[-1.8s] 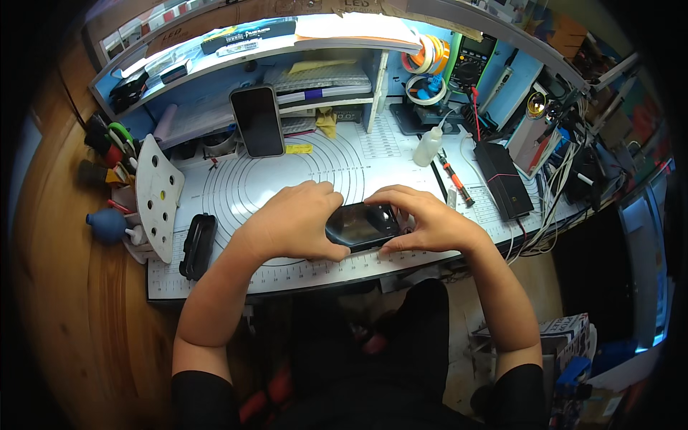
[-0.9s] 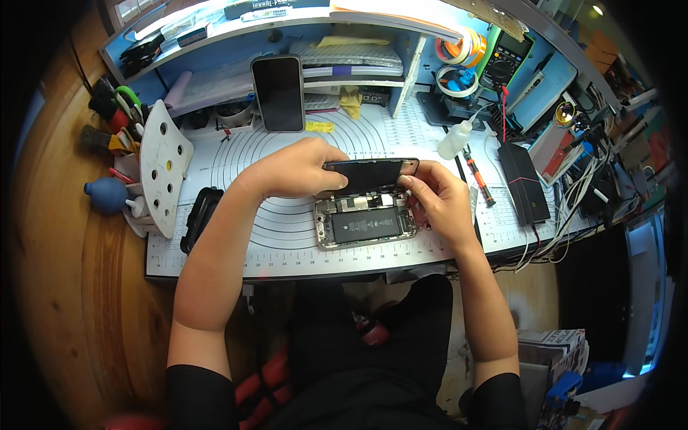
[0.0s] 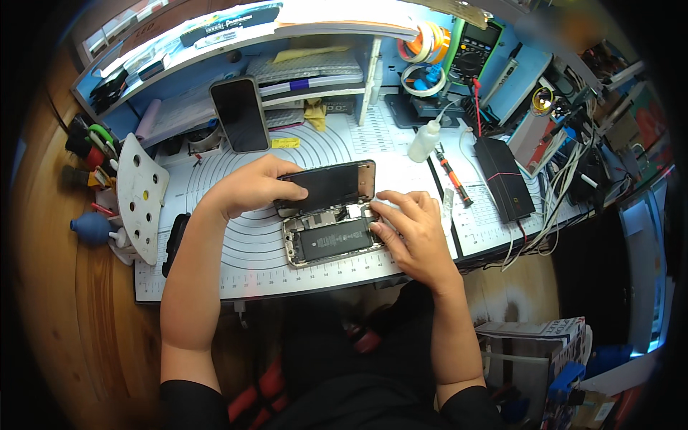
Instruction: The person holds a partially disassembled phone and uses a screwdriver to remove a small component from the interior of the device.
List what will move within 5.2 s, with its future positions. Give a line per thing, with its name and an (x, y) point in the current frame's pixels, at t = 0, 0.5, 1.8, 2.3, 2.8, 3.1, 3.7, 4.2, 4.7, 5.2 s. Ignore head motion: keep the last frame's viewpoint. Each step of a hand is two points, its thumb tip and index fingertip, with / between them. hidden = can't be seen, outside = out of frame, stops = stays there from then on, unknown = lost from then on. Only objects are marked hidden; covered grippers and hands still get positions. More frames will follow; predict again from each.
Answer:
left hand: (303, 195)/(306, 194) (300, 195)/(303, 193) (297, 201)/(296, 204) (292, 199)/(294, 202) (286, 201)/(285, 202) (288, 200)/(287, 202) (286, 202)/(284, 205) (287, 202)/(288, 203) (300, 199)/(310, 187) (299, 197)/(309, 186)
right hand: (378, 228)/(378, 206) (474, 173)/(475, 167) (500, 138)/(502, 130) (494, 137)/(496, 130) (526, 125)/(524, 120) (514, 131)/(511, 127) (505, 135)/(502, 129) (505, 133)/(503, 129) (517, 125)/(517, 125) (433, 213)/(435, 203)

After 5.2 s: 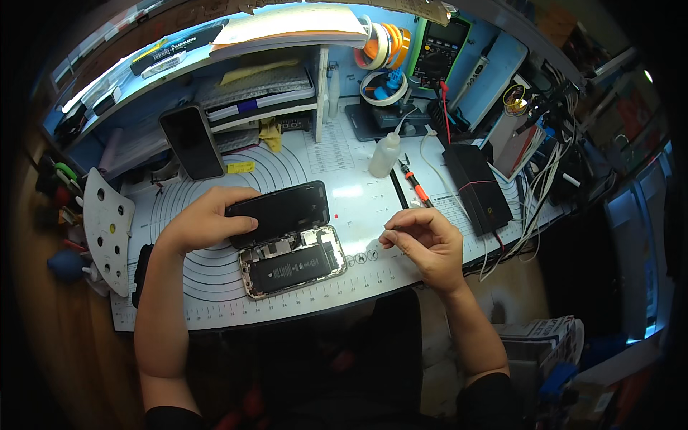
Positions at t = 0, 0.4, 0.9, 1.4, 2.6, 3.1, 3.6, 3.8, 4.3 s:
small metal screwdriver bit: (386, 233) (381, 245) (387, 242) (384, 225) (392, 218) (392, 218) (394, 220) (386, 209) (280, 205)
left hand: (252, 226)/(264, 213) (248, 228)/(261, 214) (247, 228)/(259, 212) (249, 228)/(260, 213) (255, 225)/(267, 212) (256, 224)/(270, 208) (263, 223)/(283, 183) (269, 220)/(277, 206) (276, 218)/(280, 217)
right hand: (394, 234)/(396, 224) (390, 244)/(391, 235) (391, 246)/(393, 239) (390, 231)/(392, 228) (410, 190)/(411, 188) (412, 190)/(413, 188) (400, 219)/(406, 218) (392, 211)/(399, 208) (289, 208)/(288, 202)

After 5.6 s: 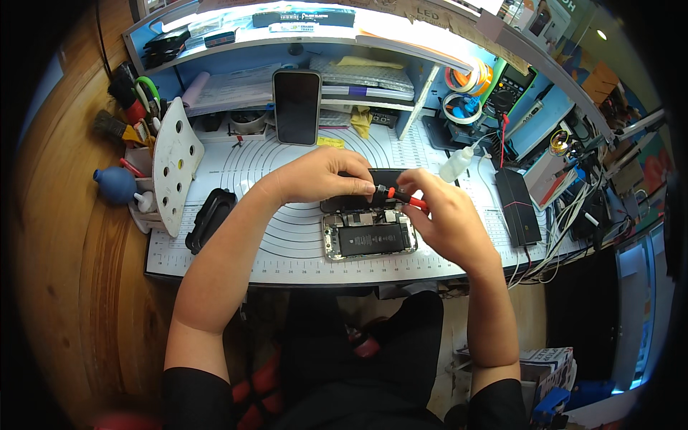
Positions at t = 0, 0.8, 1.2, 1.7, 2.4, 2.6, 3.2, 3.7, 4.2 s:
orange and black screwdriver: (411, 200) (459, 191) (423, 201) (419, 201) (405, 195) stops
left hand: (371, 193)/(366, 199) (355, 190)/(361, 177) stops
right hand: (414, 204)/(411, 188) (448, 194)/(492, 161) (411, 208)/(443, 176) (406, 207)/(437, 174) (397, 197)/(411, 164) (398, 198)/(409, 167) (393, 203)/(407, 167) (394, 205)/(410, 165) (393, 214)/(417, 166)

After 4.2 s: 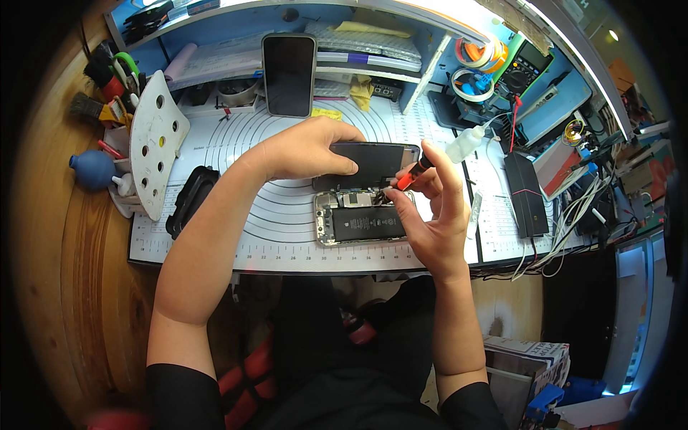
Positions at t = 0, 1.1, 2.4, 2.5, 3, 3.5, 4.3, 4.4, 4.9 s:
orange and black screwdriver: (410, 177) (487, 182) (421, 171) (420, 170) (401, 168) (402, 170) (406, 169) stops
left hand: (352, 171)/(359, 151) (348, 170)/(356, 155) (347, 158)/(349, 150) (346, 158)/(348, 150) (346, 160)/(351, 149) (348, 159)/(354, 152) stops
right hand: (393, 196)/(423, 143) (477, 180)/(479, 173) (402, 177)/(446, 135) (402, 177)/(446, 136) (392, 167)/(409, 129) (396, 161)/(409, 130) (405, 161)/(415, 129) (404, 162)/(415, 131) (408, 163)/(423, 128)

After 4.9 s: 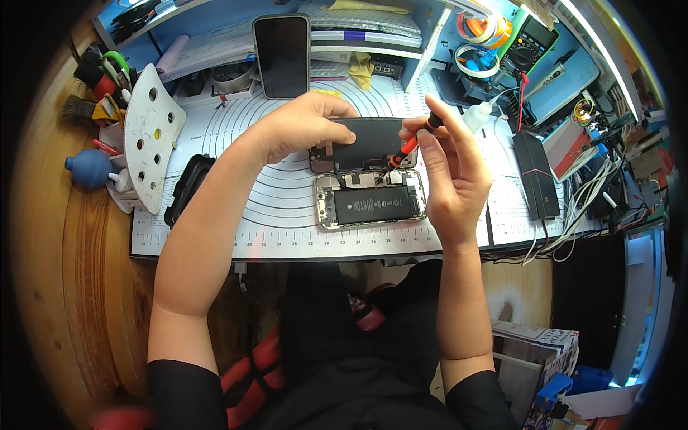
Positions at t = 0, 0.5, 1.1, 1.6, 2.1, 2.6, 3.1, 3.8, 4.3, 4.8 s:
orange and black screwdriver: (412, 144) (413, 145) (446, 150) (493, 161) (495, 163) (499, 164) (503, 370) (484, 409) (486, 412) (490, 408)
right hand: (411, 140)/(425, 103) (401, 151)/(425, 107) (420, 163)/(476, 117) (485, 157)/(488, 152) (489, 157)/(491, 153) (494, 157)/(491, 156) (534, 391)/(507, 399) outside outside outside

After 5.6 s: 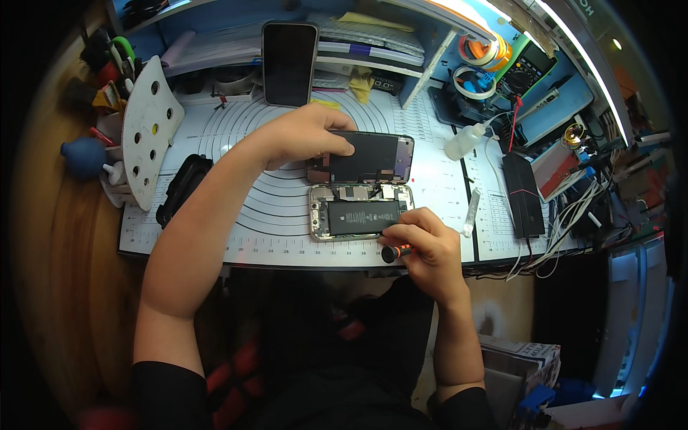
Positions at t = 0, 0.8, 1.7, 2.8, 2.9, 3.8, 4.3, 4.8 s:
orange and black screwdriver: (403, 249) (489, 213) (463, 228) (443, 166) (429, 161) (413, 172) stops
right hand: (399, 247)/(389, 234) (469, 195)/(462, 208) (475, 220)/(461, 195) (427, 173)/(486, 126) (409, 169)/(456, 123) (398, 175)/(435, 135) (392, 178)/(428, 137) (394, 176)/(429, 136)

